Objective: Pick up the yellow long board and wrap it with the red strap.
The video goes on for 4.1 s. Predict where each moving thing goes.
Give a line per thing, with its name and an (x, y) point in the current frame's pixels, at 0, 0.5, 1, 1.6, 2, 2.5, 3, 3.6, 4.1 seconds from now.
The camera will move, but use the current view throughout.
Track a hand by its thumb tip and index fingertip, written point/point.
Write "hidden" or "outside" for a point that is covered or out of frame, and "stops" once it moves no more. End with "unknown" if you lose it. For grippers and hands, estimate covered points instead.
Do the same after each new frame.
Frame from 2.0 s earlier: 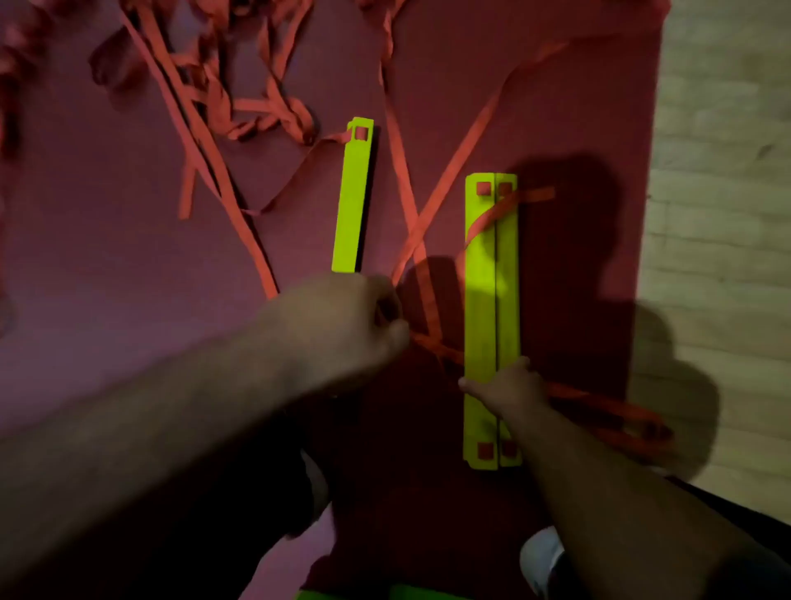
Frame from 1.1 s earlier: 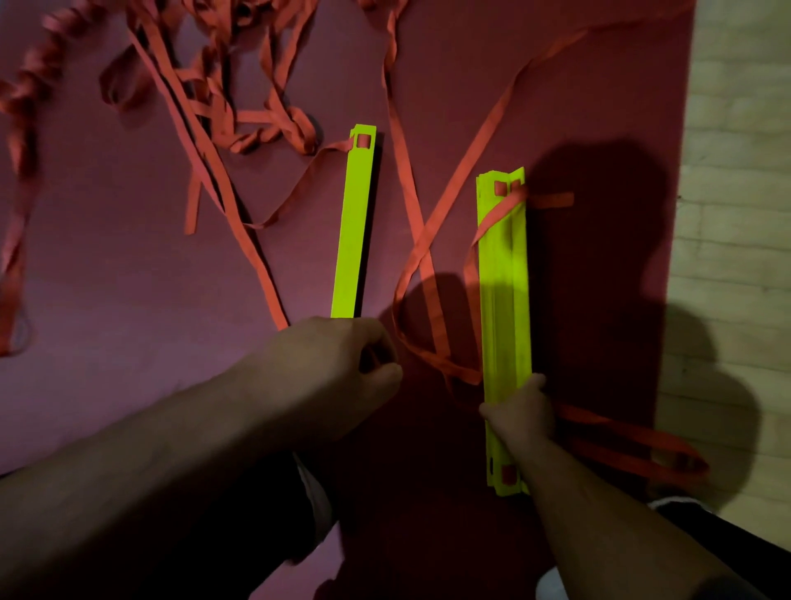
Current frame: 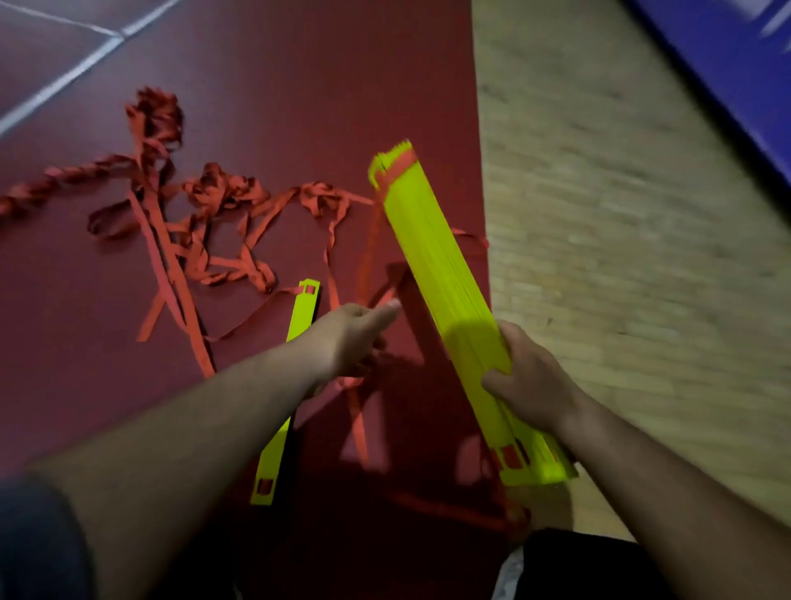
bundle of long yellow boards: (462, 312) (372, 293) (393, 333) (409, 297) (411, 277) (440, 299) (474, 357) (445, 349) (497, 294)
red strap: (368, 254) (141, 231) (223, 225) (274, 218) (285, 231) (310, 246) (319, 304) (236, 278) (390, 338)
left hand: (402, 302)/(392, 330) (348, 216)/(391, 234) (411, 280)/(422, 300) (394, 257)/(399, 259) (414, 251)/(412, 254) (405, 271)/(413, 302) (341, 295)/(343, 311) (244, 246)/(260, 238) (422, 437)/(436, 395)
right hand: (485, 376)/(477, 327) (465, 414)/(465, 349) (446, 463)/(453, 409) (454, 418)/(471, 387) (476, 386)/(475, 348) (481, 363)/(498, 325) (508, 399)/(510, 361) (514, 425)/(509, 393) (484, 340)/(486, 335)

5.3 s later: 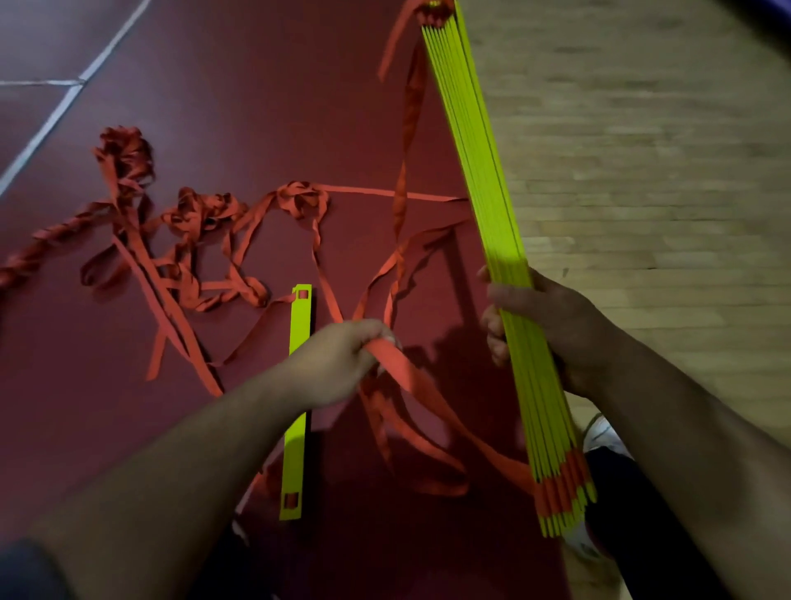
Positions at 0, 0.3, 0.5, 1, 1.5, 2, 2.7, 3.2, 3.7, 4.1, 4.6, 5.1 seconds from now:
bundle of long yellow boards: (504, 254) (469, 294) (461, 302) (444, 327) (454, 326) (474, 312) (521, 287) (515, 293) (512, 281) (510, 291) (507, 287) (502, 282)
red strap: (383, 350) (339, 295) (336, 294) (308, 271) (292, 283) (302, 294) (310, 283) (298, 292) (334, 298) (338, 326) (346, 337) (364, 319)
left hand: (378, 351)/(397, 356) (342, 284)/(341, 266) (355, 287)/(304, 226) (330, 265)/(252, 200) (301, 265)/(317, 265) (309, 303)/(302, 249) (330, 313)/(320, 312) (296, 284)/(303, 295) (338, 292)/(344, 299) (332, 326)/(347, 340) (362, 361)/(352, 347) (373, 320)/(363, 351)
right hand: (481, 293)/(474, 285) (450, 344)/(453, 326) (455, 369)/(445, 342) (473, 421)/(441, 384) (461, 385)/(444, 353) (461, 359)/(461, 334) (495, 311)/(501, 299) (515, 272)/(501, 309) (504, 279)/(498, 302) (491, 303)/(496, 300) (486, 313)/(497, 293) (475, 305)/(486, 292)

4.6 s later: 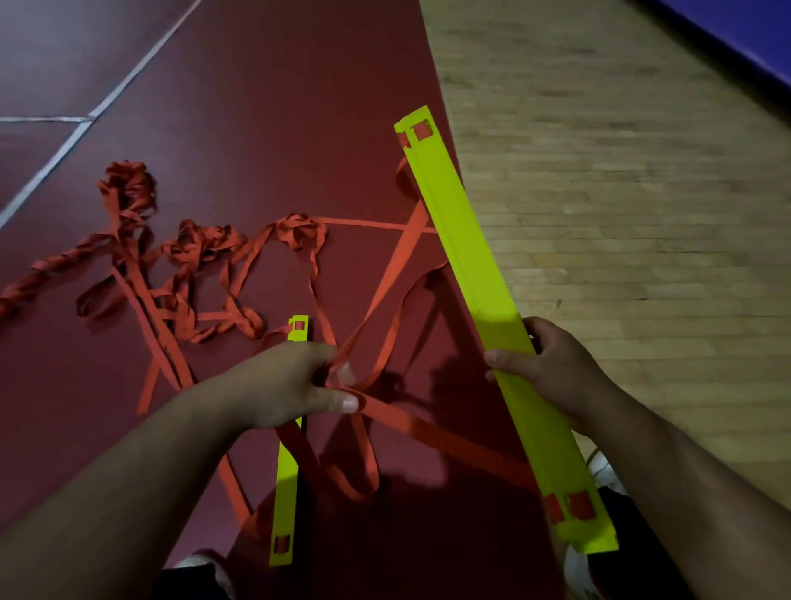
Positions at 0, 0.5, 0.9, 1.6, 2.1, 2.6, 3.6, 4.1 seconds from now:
bundle of long yellow boards: (502, 327) (497, 323) (496, 320) (508, 327) (512, 318) (505, 322) (494, 353) (492, 343)
red strap: (342, 377) (361, 360) (352, 338) (348, 322) (353, 331) (344, 317) (353, 285) (347, 291)
left hand: (359, 401)/(349, 387) (370, 361)/(360, 391) (355, 342)/(332, 376) (346, 321)/(344, 362) (349, 334)/(363, 359) (347, 315)/(332, 336) (352, 286)/(331, 311) (342, 290)/(327, 313)
right hand: (482, 353)/(492, 332) (471, 345)/(481, 332) (474, 355)/(477, 332) (499, 352)/(459, 307) (501, 340)/(478, 319) (487, 333)/(477, 314) (490, 371)/(454, 345) (506, 293)/(453, 319)

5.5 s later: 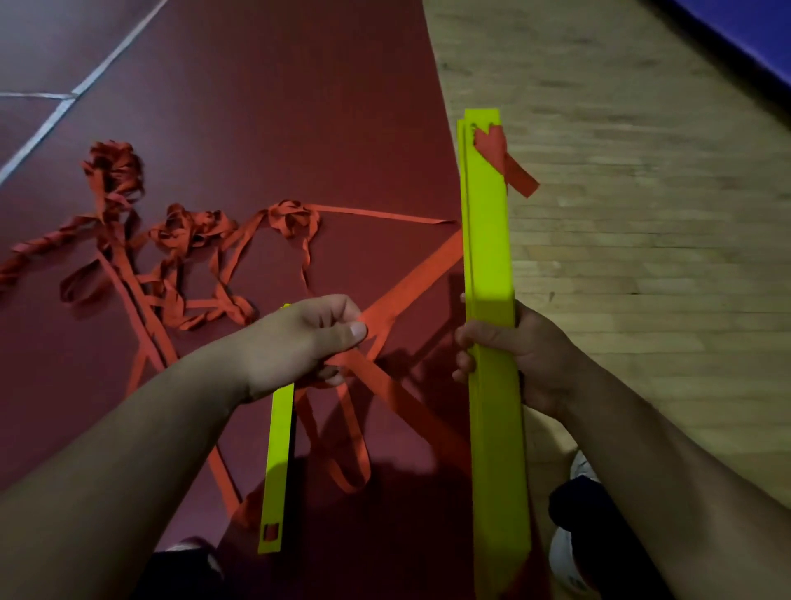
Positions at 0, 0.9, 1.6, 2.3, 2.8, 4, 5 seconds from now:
bundle of long yellow boards: (492, 340) (493, 345) (487, 348) (496, 339) (486, 334) (500, 313) (503, 327)
red strap: (368, 328) (388, 327) (390, 342) (387, 349) (392, 346) (427, 345) (440, 380)
left hand: (365, 324)/(355, 339) (390, 329)/(381, 340) (391, 346)/(397, 352) (384, 379)/(392, 368) (392, 352)/(357, 387) (417, 353)/(387, 393) (474, 425)/(444, 384)
right hand: (460, 329)/(456, 319) (465, 339)/(459, 328) (460, 322)/(458, 328) (457, 331)/(463, 325) (473, 337)/(455, 332) (457, 301)/(477, 289) (482, 276)/(503, 266)

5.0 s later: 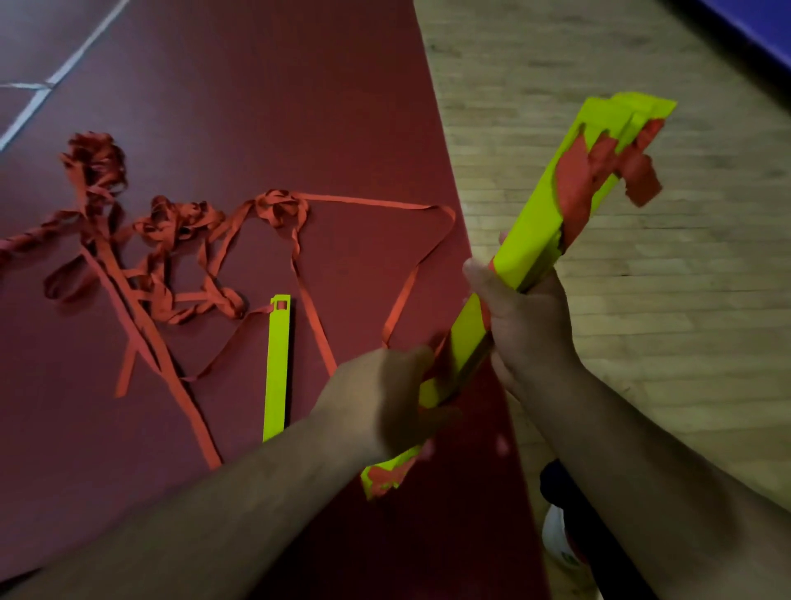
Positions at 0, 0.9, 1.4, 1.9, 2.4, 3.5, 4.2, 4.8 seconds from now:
bundle of long yellow boards: (488, 309) (473, 330) (458, 331) (498, 352) (486, 340) (490, 349) (490, 336) (497, 352)
red strap: (426, 365) (433, 369) (433, 388) (432, 397) (447, 372) (458, 398) (460, 388) (473, 404)
left hand: (461, 408)/(431, 369) (428, 432)/(422, 402) (450, 446)/(447, 424) (411, 403)/(396, 422) (460, 430)/(417, 391) (470, 436)/(430, 425) (492, 435)/(429, 410) (479, 430)/(440, 438)
right hand: (465, 258)/(487, 247) (464, 268)/(459, 260) (452, 271)/(464, 243) (518, 218)/(512, 248) (535, 209)/(538, 241) (498, 216)/(494, 229) (503, 229)/(511, 229) (495, 225)/(503, 222)

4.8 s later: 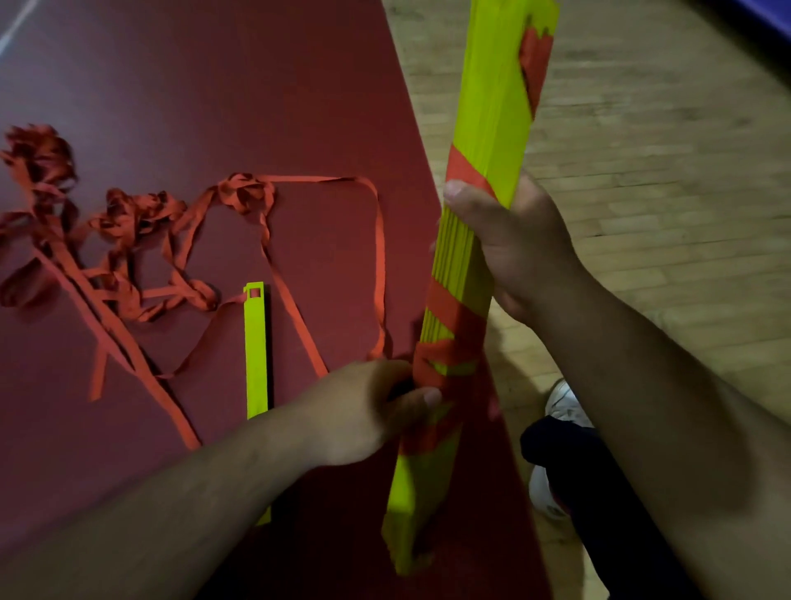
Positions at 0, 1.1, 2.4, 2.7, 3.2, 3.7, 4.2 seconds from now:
bundle of long yellow boards: (457, 315) (456, 318) (450, 305) (429, 300) (439, 315) (451, 304) (465, 307)
red strap: (439, 371) (434, 365) (426, 346) (414, 343) (428, 370) (432, 353) (450, 365)
left hand: (445, 395)/(409, 408) (459, 402)/(400, 397) (451, 393)/(390, 388) (437, 387)/(384, 363) (446, 442)/(437, 408) (446, 413)/(415, 404) (448, 424)/(445, 410)
right hand: (444, 183)/(456, 181) (456, 165)/(452, 215) (461, 181)/(480, 196) (440, 191)/(475, 186) (431, 193)/(421, 191) (433, 178)/(467, 190) (451, 196)/(427, 200)

